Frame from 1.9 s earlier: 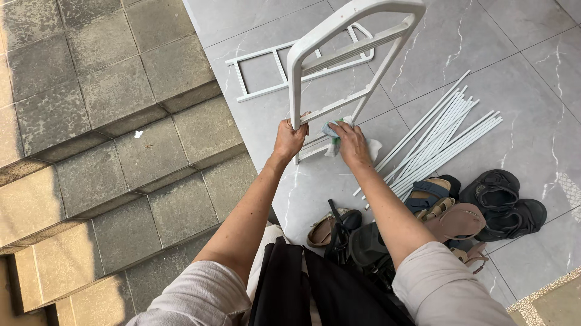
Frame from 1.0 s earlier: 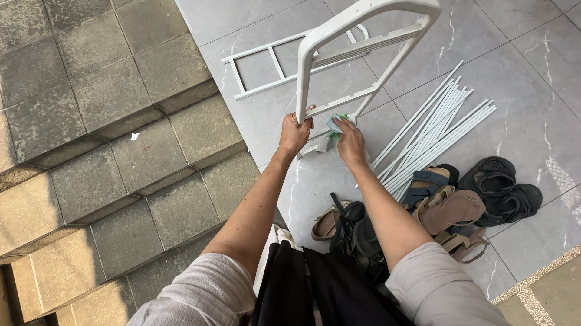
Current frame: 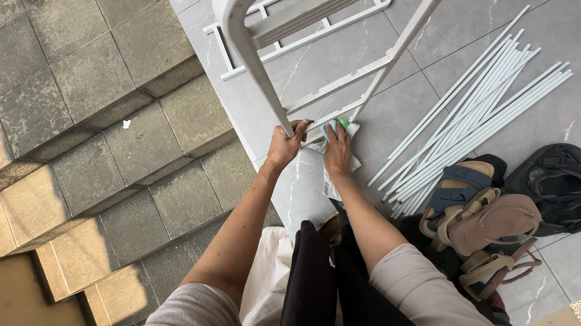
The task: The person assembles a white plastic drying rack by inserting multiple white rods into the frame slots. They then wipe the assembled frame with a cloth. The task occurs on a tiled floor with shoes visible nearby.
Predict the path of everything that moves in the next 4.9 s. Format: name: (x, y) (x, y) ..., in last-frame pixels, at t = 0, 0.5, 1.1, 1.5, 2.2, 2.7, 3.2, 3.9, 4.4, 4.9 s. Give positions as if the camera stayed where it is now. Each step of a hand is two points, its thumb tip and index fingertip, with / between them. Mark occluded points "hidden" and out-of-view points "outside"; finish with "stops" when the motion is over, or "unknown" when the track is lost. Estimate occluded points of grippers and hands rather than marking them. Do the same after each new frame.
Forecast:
white plastic rack side frame: (334, 63) (332, 56) (337, 60) (321, 40) (328, 72) (338, 87) (326, 77) (327, 32) (305, 45) outside
green and white patterned cloth: (337, 145) (323, 145) (347, 130) (394, 128) outside (374, 39) (397, 37) (355, 46) outside outside
left hand: (307, 121)/(313, 126) (307, 117)/(313, 124) (309, 119)/(314, 129) (313, 125)/(290, 94) (282, 8)/outside outside outside outside outside outside
right hand: (328, 144)/(329, 126) (311, 157)/(304, 138) (341, 138)/(335, 120) (440, 104)/(437, 90) outside outside outside outside outside outside

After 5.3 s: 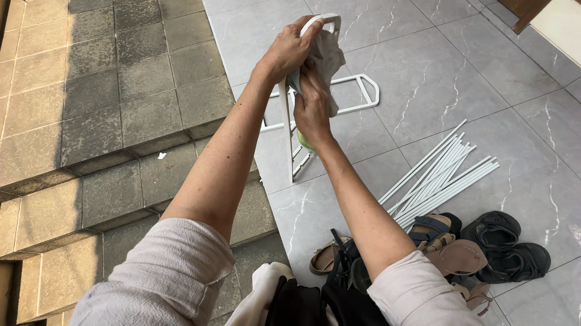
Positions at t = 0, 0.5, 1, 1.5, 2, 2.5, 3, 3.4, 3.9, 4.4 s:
white plastic rack side frame: (304, 95) (298, 93) (295, 84) (292, 82) (298, 83) (302, 82) (309, 89) (306, 92) (308, 86) (303, 83)
green and white patterned cloth: (322, 72) (313, 88) (336, 104) (301, 102) (306, 108) (304, 105) (342, 133) (301, 148) (320, 149) (314, 156)
left hand: (320, 22)/(315, 21) (309, 22)/(301, 18) (308, 21)/(297, 14) (302, 27)/(294, 35) (303, 28)/(298, 35) (309, 29)/(305, 50) (318, 35)/(309, 61) (317, 35)/(310, 61) (316, 32)/(308, 57) (305, 30)/(297, 58)
right hand: (303, 90)/(297, 67) (314, 57)/(304, 35) (358, 96)/(361, 81) (293, 110)/(294, 89) (309, 128)/(293, 110) (308, 136)/(296, 118) (347, 124)/(346, 116) (289, 163)/(286, 149) (328, 125)/(319, 127) (325, 146)/(323, 140)

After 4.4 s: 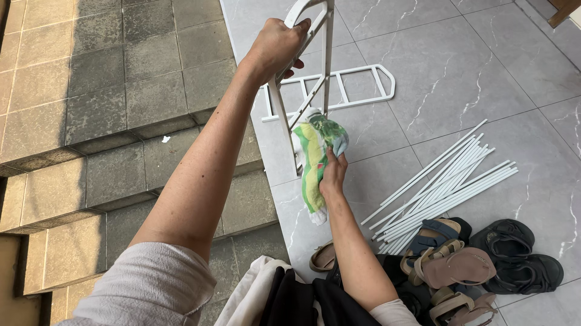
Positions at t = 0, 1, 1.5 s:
white plastic rack side frame: (304, 81) (336, 102) (342, 114)
green and white patterned cloth: (318, 156) (394, 90) (389, 76)
left hand: (307, 24)/(299, 54) (365, 61)/(339, 45) (376, 37)/(372, 48)
right hand: (329, 146)/(328, 139) (434, 75)/(408, 65) (391, 73)/(373, 66)

